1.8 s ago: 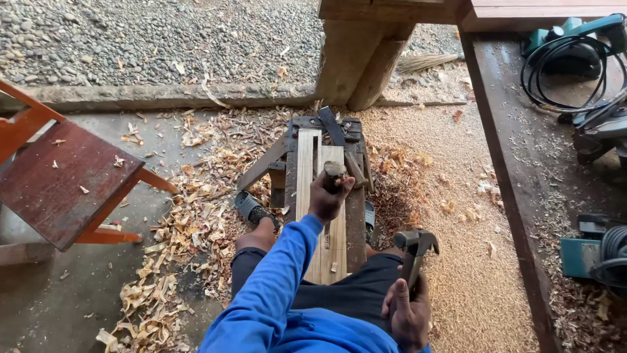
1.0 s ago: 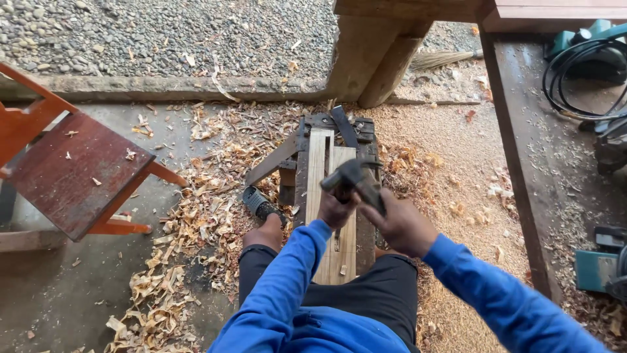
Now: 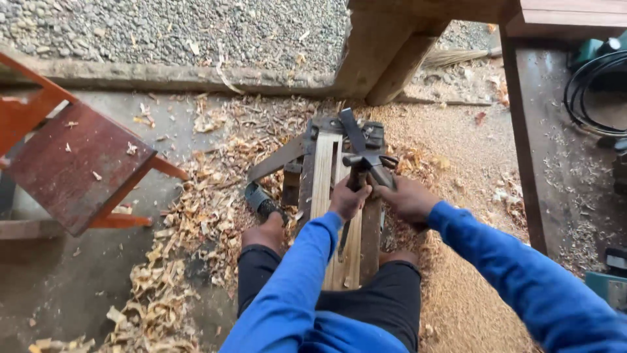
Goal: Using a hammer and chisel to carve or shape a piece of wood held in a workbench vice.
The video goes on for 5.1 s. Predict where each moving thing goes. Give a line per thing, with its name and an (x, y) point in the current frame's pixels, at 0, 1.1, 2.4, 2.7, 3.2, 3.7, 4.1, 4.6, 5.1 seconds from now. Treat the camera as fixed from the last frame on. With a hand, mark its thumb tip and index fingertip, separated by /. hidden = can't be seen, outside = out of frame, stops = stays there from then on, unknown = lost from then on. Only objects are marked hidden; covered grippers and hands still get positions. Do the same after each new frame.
claw hammer: (380, 176) (422, 277) outside (401, 302) (425, 312) (441, 246) (485, 206) (437, 196) (382, 185)
wooden-handled chisel: (351, 196) (343, 218) (354, 267) (329, 228) (350, 214) (358, 207) (361, 207) (359, 206) (352, 203)
left hand: (372, 190)/(369, 187) (370, 218)/(360, 217) (371, 273)/(369, 268) (347, 219)/(347, 230) (371, 212)/(364, 213) (380, 206)/(374, 207) (381, 206)/(374, 208) (378, 204)/(375, 204) (370, 195)/(365, 199)
right hand: (380, 185)/(388, 186) (414, 288)/(407, 291) outside/(455, 342) (393, 323)/(400, 325) (417, 321)/(410, 328) (434, 263)/(422, 259) (475, 227)/(462, 218) (420, 210)/(419, 204) (383, 196)/(391, 205)

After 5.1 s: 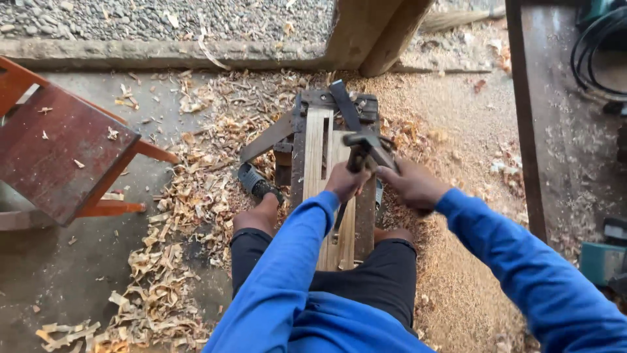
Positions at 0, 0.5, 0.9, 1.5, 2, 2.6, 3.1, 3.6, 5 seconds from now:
claw hammer: (380, 159) (372, 152) (368, 158) (412, 278) (414, 273) (416, 267) (424, 236) (447, 224) (432, 83)
wooden-handled chisel: (350, 178) (343, 174) (341, 181) (324, 238) (311, 177) (345, 175) (352, 184) (354, 194) (344, 181)
left hand: (368, 170)/(363, 174) (362, 171)/(358, 176) (359, 174)/(356, 178) (335, 254)/(336, 241) (348, 170)/(320, 148) (369, 169)/(364, 170) (378, 179)/(372, 179) (379, 190)/(374, 190) (366, 173)/(361, 177)
right hand: (381, 171)/(390, 179) (374, 162)/(384, 171) (371, 167)/(383, 178) (407, 282)/(400, 292) (411, 280)/(404, 290) (408, 275)/(408, 275) (418, 249)/(411, 245) (438, 242)/(430, 233) (458, 108)/(435, 121)

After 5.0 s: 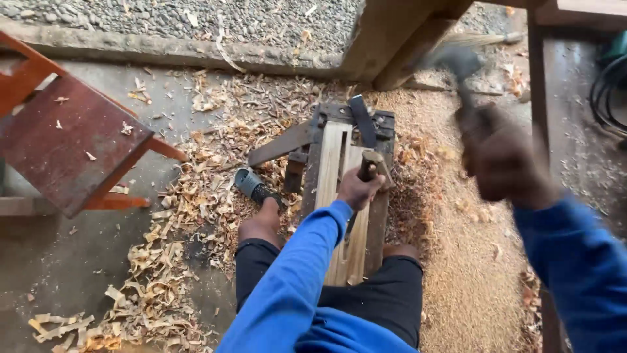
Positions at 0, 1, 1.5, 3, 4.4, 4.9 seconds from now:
claw hammer: (466, 93) (425, 206) (429, 297) (578, 42) (439, 305) (434, 296)
wooden-handled chisel: (361, 184) (363, 226) (370, 191) (370, 175) (338, 240) (340, 256)
left hand: (384, 179)/(377, 182) (385, 228)/(379, 224) (396, 189)/(391, 190) (390, 170)/(386, 170) (355, 245)/(355, 233) (357, 260)/(353, 240)
right hand: (491, 118)/(466, 130) (420, 218)/(425, 232) (420, 308)/(416, 316) (571, 38)/(535, 50) (427, 306)/(419, 315) (430, 301)/(420, 309)

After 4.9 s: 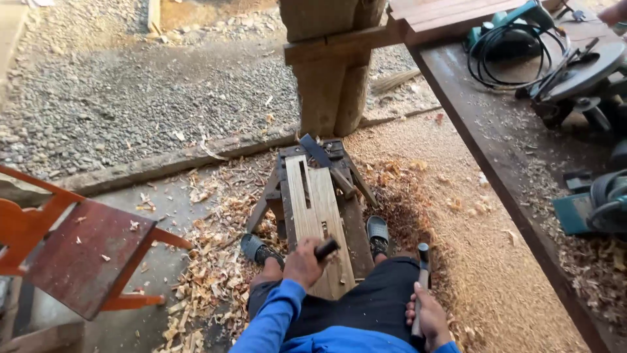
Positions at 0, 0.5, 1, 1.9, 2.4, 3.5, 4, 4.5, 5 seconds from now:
claw hammer: (422, 279) (428, 279) (425, 281) (418, 284) (397, 314) (410, 291) (405, 301) (400, 295) outside
wooden-handled chisel: (313, 258) (338, 263) (340, 277) (332, 282) (337, 276) (316, 236) (329, 265) (328, 275) (327, 271)
left hand: (329, 256)/(321, 241) (348, 280)/(353, 257) (360, 293)/(359, 280) (356, 304)/(348, 297) (351, 287)/(352, 281) (336, 216)/(326, 211) (349, 277)/(342, 271) (344, 289)/(353, 282) (344, 285)/(348, 279)
right hand: (420, 285)/(415, 298) (424, 286)/(419, 299) (421, 286)/(416, 300) (412, 295)/(409, 308) (387, 351)/(402, 334) (399, 301)/(402, 294) (394, 312)/(400, 320) (386, 306)/(392, 311) outside/(395, 346)

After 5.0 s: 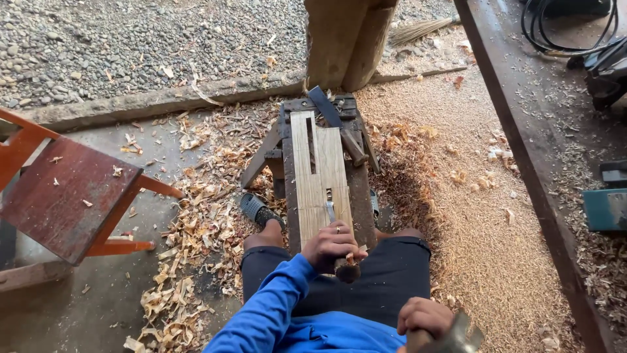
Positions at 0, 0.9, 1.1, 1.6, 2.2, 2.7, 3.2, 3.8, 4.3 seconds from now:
claw hammer: (441, 340) (416, 329) (382, 275) (381, 305) (369, 269) (370, 262) (401, 258) (406, 236) (410, 225)
wooden-handled chisel: (340, 245) (341, 243) (341, 238) (340, 242) (341, 238) (337, 232) (329, 156) (294, 119) (294, 135)
left hand: (358, 260)/(363, 255) (357, 258)/(363, 250) (358, 258)/(364, 252) (354, 259)/(358, 257) (356, 257)/(361, 250) (351, 244)/(354, 242) (351, 168)/(343, 143) (311, 122)/(305, 113) (312, 123)/(297, 115)
right hand: (397, 349)/(408, 325) (396, 311)/(404, 322) (380, 293)/(391, 285) (371, 319)/(383, 306) (382, 305)/(385, 293) (378, 279)/(378, 272) (390, 263)/(403, 265) (395, 241)/(403, 245) (399, 234)/(406, 238)

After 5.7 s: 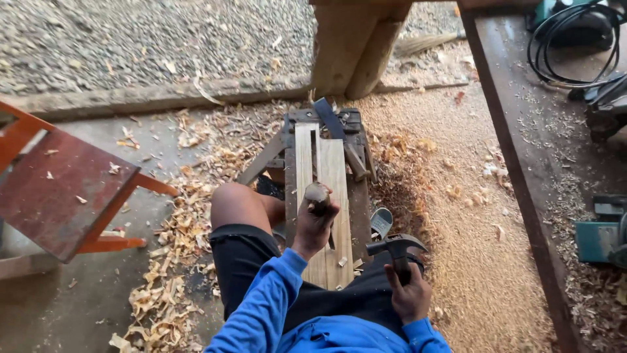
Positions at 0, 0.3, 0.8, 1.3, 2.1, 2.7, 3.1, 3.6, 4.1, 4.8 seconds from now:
claw hammer: (400, 260) (398, 254) (411, 252) (420, 260) (586, 332) (423, 294) (415, 283) (480, 192) (410, 129) (427, 49)
wooden-handled chisel: (320, 211) (327, 203) (324, 211) (343, 236) (350, 247) (349, 236) (337, 210) (340, 201) (339, 195) (339, 192)
left hand: (338, 206)/(329, 193) (346, 203)/(338, 194) (345, 209)/(334, 201) (367, 237)/(360, 226) (367, 256)/(366, 240) (369, 224)/(367, 218) (361, 203)/(354, 205) (361, 192)/(358, 188) (359, 187)/(356, 181) (355, 174)/(352, 178)
right hand: (389, 268)/(401, 270) (386, 262)/(397, 263) (397, 257)/(405, 267) (409, 266)/(408, 279) (457, 270)/(450, 263) (412, 301)/(411, 315) (408, 295)/(403, 309) (483, 223)/(467, 219) (415, 160)/(410, 149) (369, 111)/(372, 120)

